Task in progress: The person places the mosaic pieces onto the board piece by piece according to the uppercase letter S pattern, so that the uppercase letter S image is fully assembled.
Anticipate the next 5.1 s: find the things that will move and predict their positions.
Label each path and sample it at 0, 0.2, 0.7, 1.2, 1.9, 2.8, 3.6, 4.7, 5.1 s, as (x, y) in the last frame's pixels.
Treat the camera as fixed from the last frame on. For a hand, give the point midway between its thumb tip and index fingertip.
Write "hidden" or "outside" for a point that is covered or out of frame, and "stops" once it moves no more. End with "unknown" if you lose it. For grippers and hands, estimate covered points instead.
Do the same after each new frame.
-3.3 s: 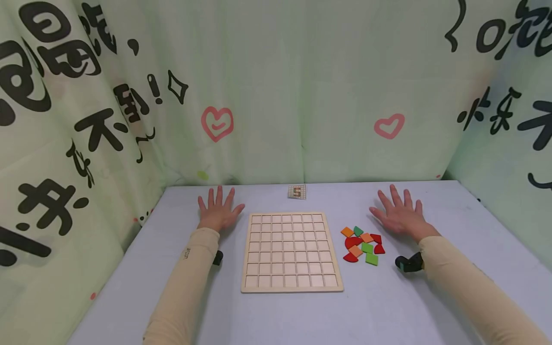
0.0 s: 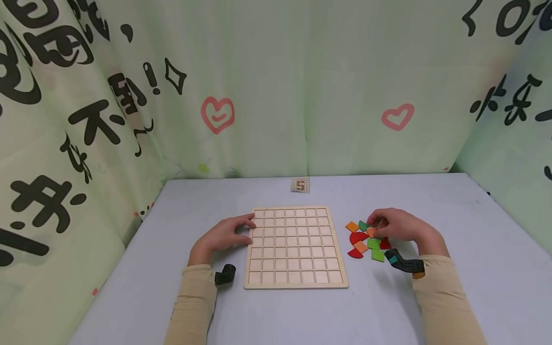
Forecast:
red quarter-circle tile: hidden (382, 233) (378, 228) (374, 221) (370, 222) (369, 220) (367, 220) (364, 219) (359, 218)
right hand: (375, 230) (383, 230) (381, 227) (375, 223) (374, 222) (373, 221) (373, 220) (369, 219) (363, 217)

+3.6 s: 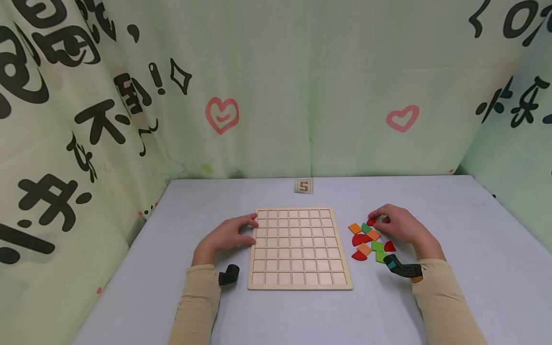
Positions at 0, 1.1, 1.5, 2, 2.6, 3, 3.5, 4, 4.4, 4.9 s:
red quarter-circle tile: (371, 221) (368, 221) (363, 220) (315, 224) (316, 216) (320, 214) (317, 216) (312, 220) (312, 219) (307, 216)
right hand: (377, 222) (373, 220) (367, 218) (322, 222) (321, 216) (325, 213) (316, 217) (316, 221) (317, 219) (312, 217)

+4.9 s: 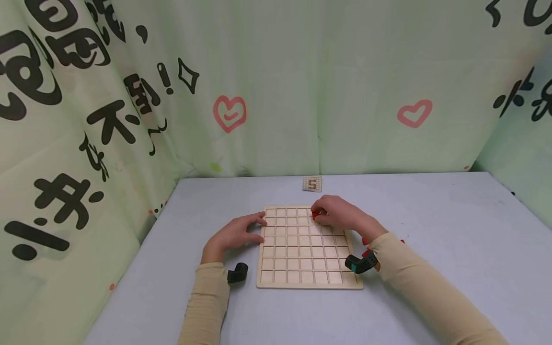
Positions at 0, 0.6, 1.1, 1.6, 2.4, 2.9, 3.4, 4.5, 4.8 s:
orange square tile: (364, 228) (364, 228) (364, 228) (364, 228) (362, 226) (361, 223) (362, 224) (330, 206) (325, 207)
right hand: (320, 216) (317, 220) (336, 214) (377, 219) (366, 225) (364, 225) (365, 223) (334, 208) (329, 208)

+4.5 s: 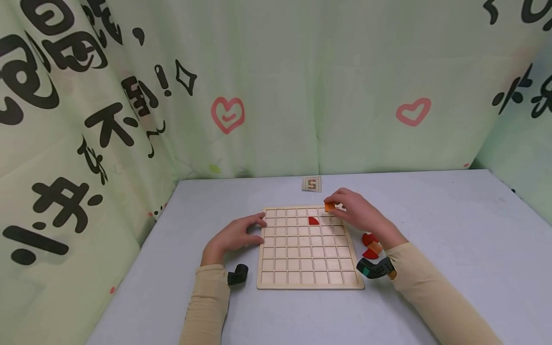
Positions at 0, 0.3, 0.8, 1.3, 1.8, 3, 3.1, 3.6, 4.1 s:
orange square tile: (329, 206) (325, 207) (308, 217) (302, 220) stops
right hand: (334, 208) (328, 207) (312, 216) (307, 219) (308, 220) (362, 203) (368, 203) (377, 223) (374, 227)

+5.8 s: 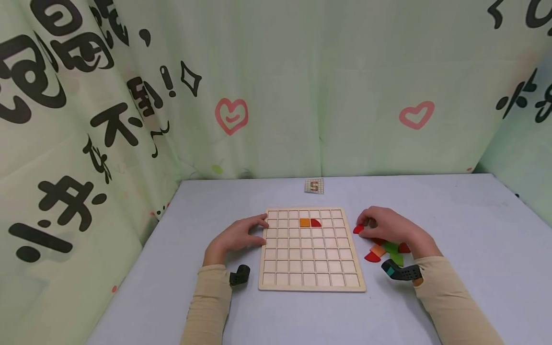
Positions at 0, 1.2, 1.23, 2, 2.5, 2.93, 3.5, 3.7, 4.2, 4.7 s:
red quarter-circle tile: (358, 229) (357, 227) (357, 227) (313, 224) (294, 222) stops
right hand: (362, 230) (361, 227) (361, 226) (320, 224) (301, 222) stops

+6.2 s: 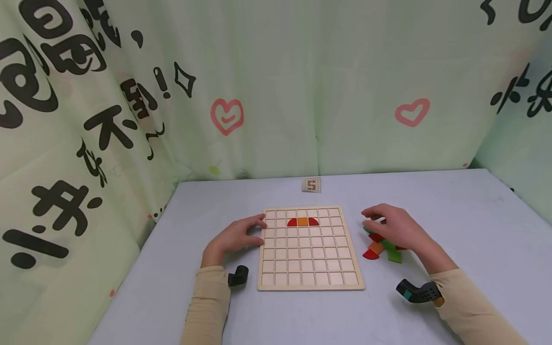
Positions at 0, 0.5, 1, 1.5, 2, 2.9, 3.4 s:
light green square tile: (389, 246) (389, 246) (389, 244) (388, 235) (388, 234) (384, 231) (354, 233)
right hand: (366, 219) (383, 228) (394, 244) (391, 236) (390, 235) (385, 232) (358, 233)

